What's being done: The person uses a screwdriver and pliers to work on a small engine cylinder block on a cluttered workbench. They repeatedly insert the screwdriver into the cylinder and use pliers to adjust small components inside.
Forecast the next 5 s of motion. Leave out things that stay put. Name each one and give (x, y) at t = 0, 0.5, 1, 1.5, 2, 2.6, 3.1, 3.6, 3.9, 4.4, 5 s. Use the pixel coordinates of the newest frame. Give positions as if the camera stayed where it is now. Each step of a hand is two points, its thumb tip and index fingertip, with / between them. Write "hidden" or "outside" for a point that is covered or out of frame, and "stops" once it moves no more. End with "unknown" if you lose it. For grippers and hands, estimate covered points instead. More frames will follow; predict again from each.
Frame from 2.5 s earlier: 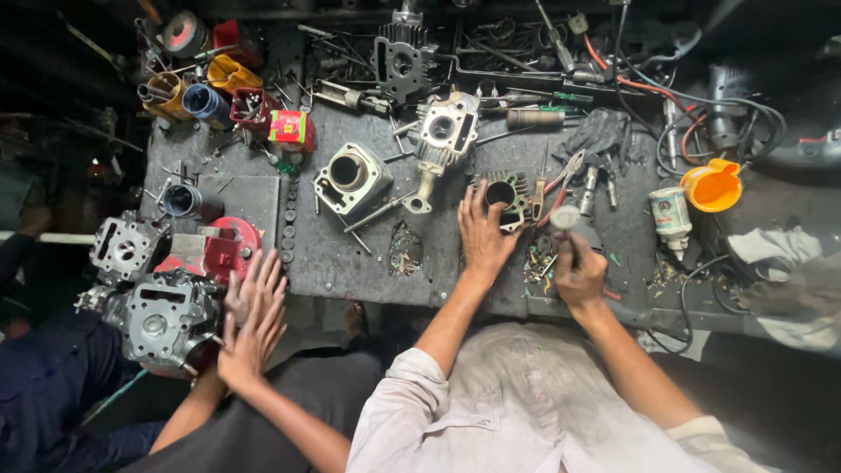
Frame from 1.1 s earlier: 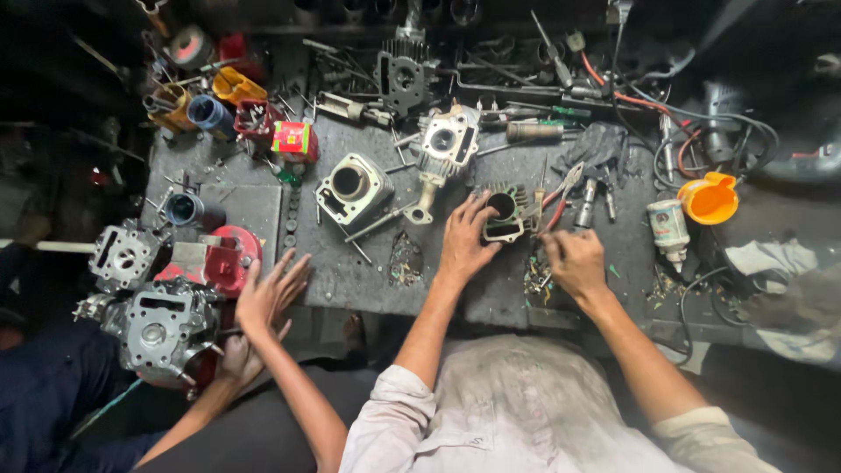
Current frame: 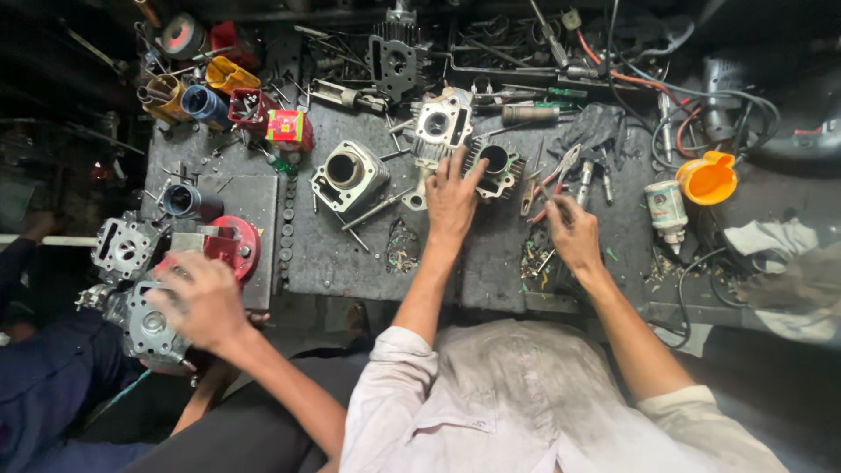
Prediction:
small metal hammer: (552, 200) (561, 198) (522, 199) (544, 198) (546, 191) (590, 201) (539, 202) (562, 184) (532, 195) stops
left hand: (466, 189)/(483, 160) (481, 198)/(490, 165) (486, 199)/(491, 163) (499, 201)/(489, 174) stops
right hand: (551, 209)/(554, 203) (552, 204)/(549, 206) (526, 209)/(530, 209) (542, 201)/(538, 205) (548, 198)/(550, 193) (582, 203)/(581, 189) (544, 209)/(542, 202) (562, 191)/(564, 189) (540, 204)/(545, 197) (546, 203)/(544, 194) (536, 198)/(541, 192)

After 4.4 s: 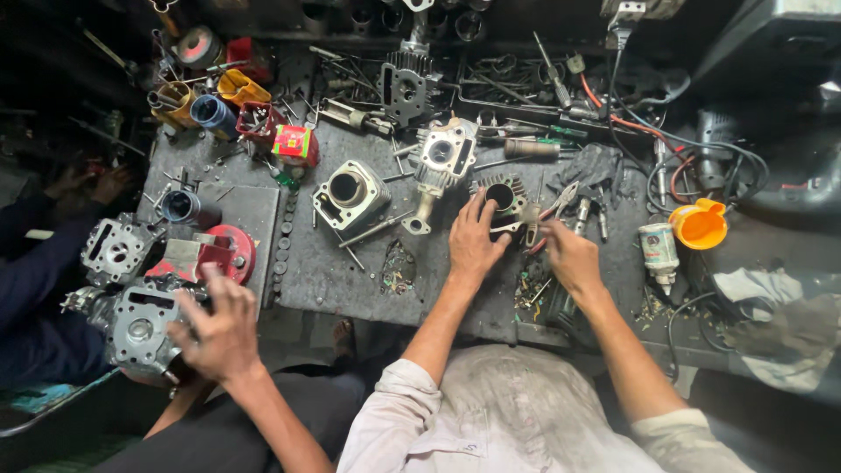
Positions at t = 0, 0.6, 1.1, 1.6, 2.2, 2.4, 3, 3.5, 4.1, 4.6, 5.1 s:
small metal hammer: (540, 225) (537, 222) (553, 223) (552, 248) (553, 245) (546, 242) (553, 263) (600, 236) (595, 266) (558, 242) (546, 232)
dark grey electric drill: (569, 286) (569, 286) (569, 286) (569, 286) (569, 286) (569, 286) (569, 286) (663, 251) (669, 262) stops
right hand: (548, 236)/(547, 228) (539, 231)/(543, 225) (551, 231)/(551, 223) (546, 261)/(546, 246) (550, 245)/(549, 246) (548, 251)/(546, 246) (539, 262)/(529, 267) (597, 233)/(598, 228) (575, 252)/(571, 250) (555, 239)/(555, 238) (559, 228)/(558, 225)

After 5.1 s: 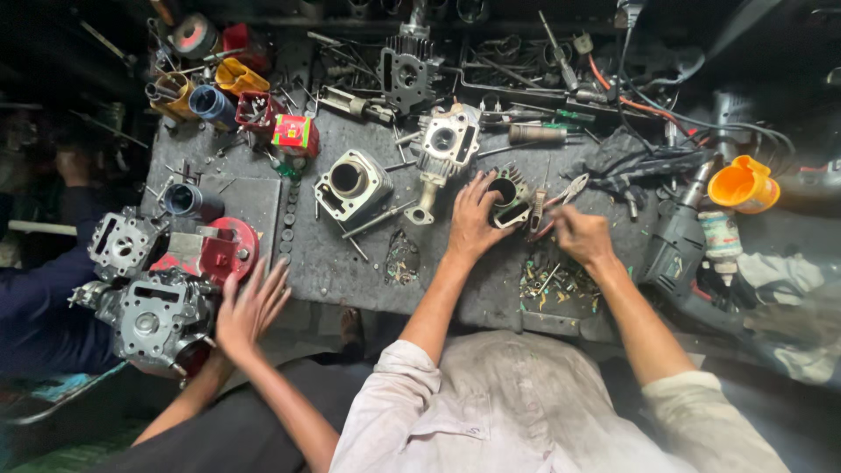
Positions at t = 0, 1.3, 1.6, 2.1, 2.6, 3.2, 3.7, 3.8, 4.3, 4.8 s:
small metal hammer: (552, 215) (543, 221) (552, 225) (554, 228) (547, 228) (567, 224) (564, 228) (559, 226) (577, 235) (562, 227)
right hand: (565, 211)/(564, 208) (560, 227)/(562, 229) (556, 227)/(559, 229) (555, 228)/(558, 230) (551, 231)/(553, 235) (562, 224)/(562, 224) (560, 227)/(561, 232) (553, 232)/(553, 231) (566, 226)/(564, 230) (559, 224)/(558, 227)

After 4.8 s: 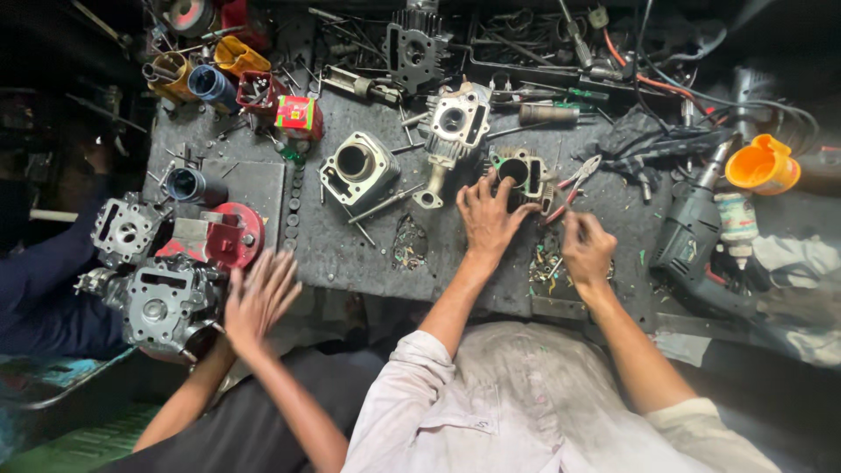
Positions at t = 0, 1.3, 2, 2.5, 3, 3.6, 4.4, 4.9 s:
small metal hammer: (576, 219) (551, 211) (578, 212) (593, 213) (584, 209) (597, 205) (599, 211) (583, 222)

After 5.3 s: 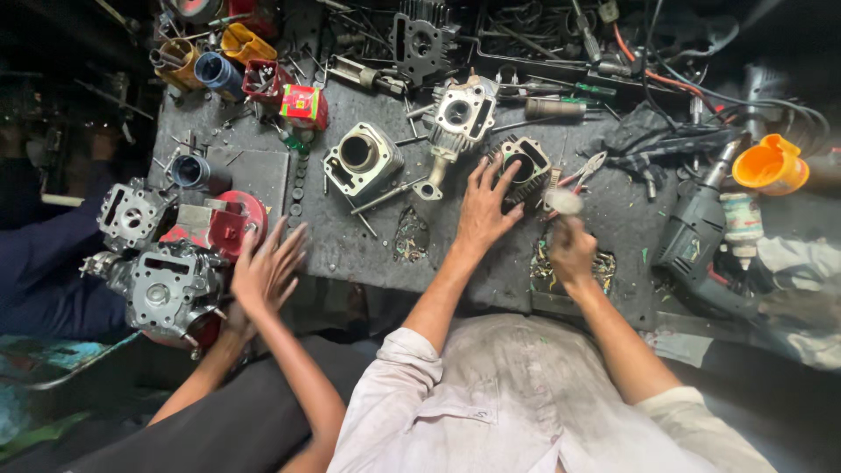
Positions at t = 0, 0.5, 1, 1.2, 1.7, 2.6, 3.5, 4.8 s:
small metal hammer: (564, 213) (584, 213) (585, 198) (558, 210) (548, 209) (589, 216) (580, 215) (579, 211)
right hand: (561, 221)/(558, 224) (566, 213)/(565, 211) (569, 204)/(568, 209) (560, 213)/(560, 219) (557, 219)/(558, 221) (579, 208)/(579, 211) (570, 212)/(571, 211) (578, 208)/(580, 211)

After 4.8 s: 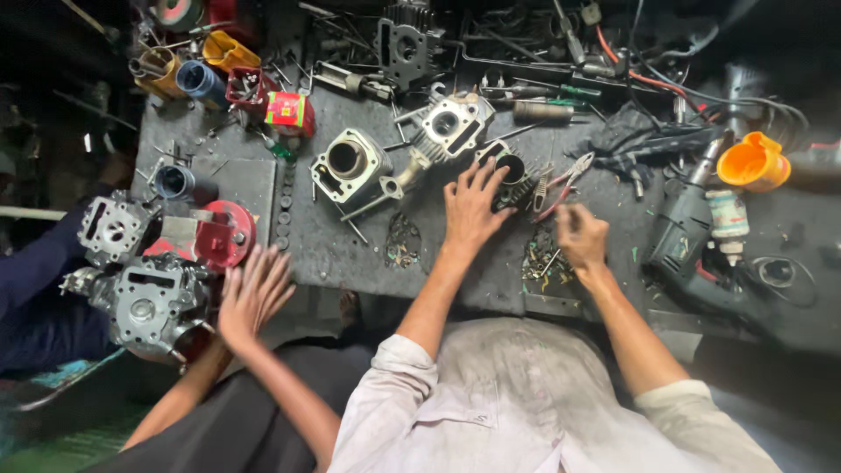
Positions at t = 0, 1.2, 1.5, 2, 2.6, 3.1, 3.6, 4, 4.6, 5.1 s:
small metal hammer: (568, 210) (575, 201) (577, 203) (546, 212) (556, 210) (540, 214) (581, 205) (533, 213) (530, 211) (562, 206)
right hand: (567, 207)/(570, 210) (571, 200)/(572, 198) (569, 200)/(573, 199) (561, 214)/(561, 215) (560, 207)/(561, 208) (552, 221)/(552, 220) (563, 222)/(561, 214) (549, 224)/(547, 221) (552, 231)/(551, 229) (558, 228)/(555, 222)

